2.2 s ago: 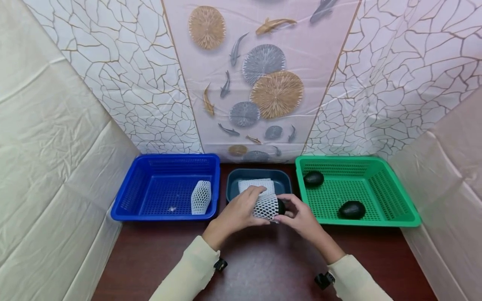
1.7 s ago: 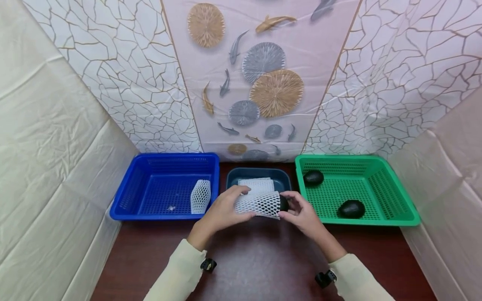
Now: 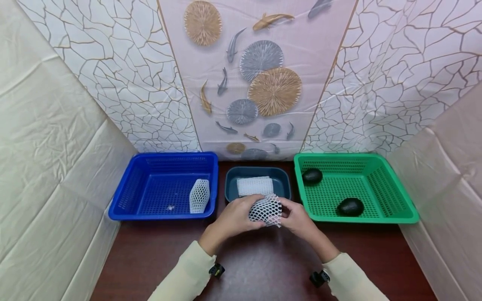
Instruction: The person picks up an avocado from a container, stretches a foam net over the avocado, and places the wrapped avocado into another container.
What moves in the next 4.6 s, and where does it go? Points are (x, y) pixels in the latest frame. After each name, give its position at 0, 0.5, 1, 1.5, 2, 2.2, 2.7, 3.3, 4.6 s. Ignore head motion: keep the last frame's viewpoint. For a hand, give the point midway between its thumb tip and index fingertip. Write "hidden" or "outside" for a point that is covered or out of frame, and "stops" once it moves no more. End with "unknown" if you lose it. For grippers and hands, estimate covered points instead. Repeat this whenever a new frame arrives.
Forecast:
white foam net: (266, 211) (268, 211) (262, 208) (244, 193) (216, 176) (205, 174) (187, 178) (179, 184) (182, 193)
dark avocado: (264, 211) (264, 211) (259, 209) (240, 195) (212, 178) (202, 176) (184, 179) (177, 184) (182, 191)
left hand: (270, 209) (271, 209) (264, 206) (246, 192) (219, 176) (209, 174) (191, 176) (182, 180) (187, 190)
right hand: (275, 207) (274, 208) (275, 203) (269, 199) (245, 205) (236, 209) (221, 217) (219, 220) (221, 222)

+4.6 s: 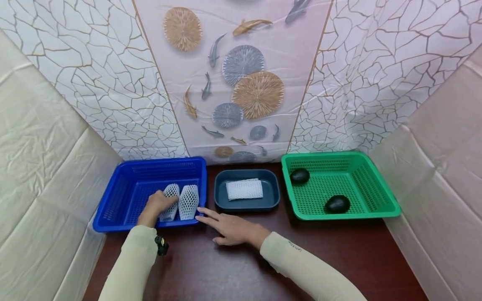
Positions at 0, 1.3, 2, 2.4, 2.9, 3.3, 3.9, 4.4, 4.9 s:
left hand: (175, 196) (188, 181) (218, 188) (235, 198) (242, 207) stops
right hand: (210, 227) (229, 218) (262, 203) (285, 195) (310, 194) (324, 196) (334, 202) stops

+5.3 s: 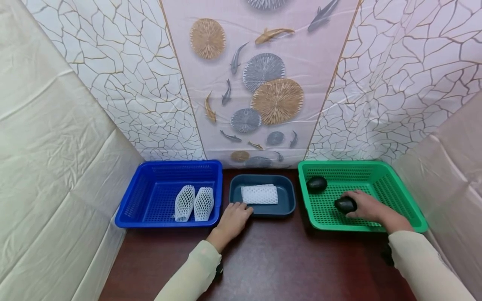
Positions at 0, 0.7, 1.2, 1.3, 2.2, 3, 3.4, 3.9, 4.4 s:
dark avocado: (346, 205) (336, 199) (326, 198) (323, 198) (298, 216) (288, 237) (290, 240) (288, 240) (286, 239)
right hand: (346, 206) (335, 198) (325, 197) (323, 198) (296, 215) (288, 234) stops

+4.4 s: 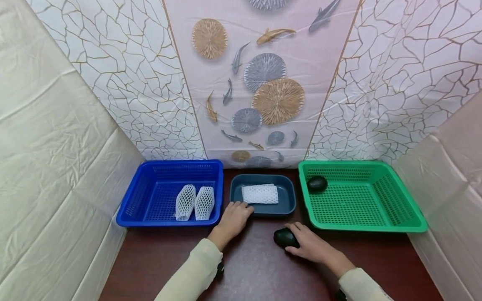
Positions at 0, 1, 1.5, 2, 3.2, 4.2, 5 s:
white foam net: (260, 194) (260, 194) (260, 194) (260, 194) (260, 194) (264, 190) (268, 186)
left hand: (255, 211) (255, 211) (255, 211) (259, 204) (263, 198) (260, 189) (262, 186)
right hand: (288, 234) (288, 232) (288, 227) (286, 213) (279, 198) (281, 196) (290, 190)

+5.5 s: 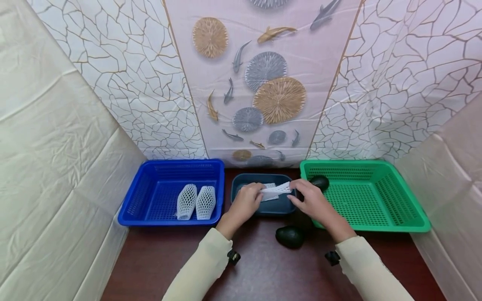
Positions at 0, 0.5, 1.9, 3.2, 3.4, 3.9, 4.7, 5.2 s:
white foam net: (275, 190) (278, 194) (277, 203) (275, 204) (273, 204) (271, 205) (277, 202) (276, 205)
left hand: (269, 190) (273, 193) (284, 198) (274, 192) (272, 191) (272, 191) (279, 201) (277, 198)
right hand: (292, 192) (293, 197) (291, 200) (288, 213) (287, 215) (288, 213) (288, 203) (289, 203)

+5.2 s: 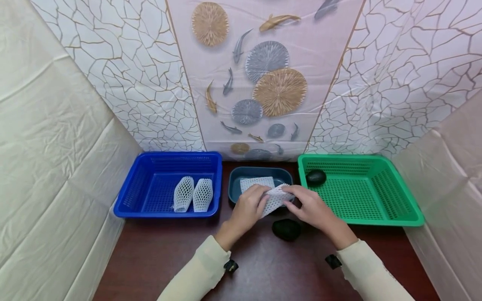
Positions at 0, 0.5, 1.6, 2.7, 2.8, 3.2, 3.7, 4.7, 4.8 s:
white foam net: (275, 199) (272, 202) (272, 202) (271, 195) (270, 194) (267, 197) (265, 200) (260, 200) (260, 199)
left hand: (275, 192) (273, 189) (271, 191) (275, 196) (273, 195) (269, 196) (266, 198) (261, 198) (261, 198)
right hand: (287, 197) (287, 204) (291, 202) (293, 200) (294, 201) (288, 218) (289, 230) (289, 226) (289, 224)

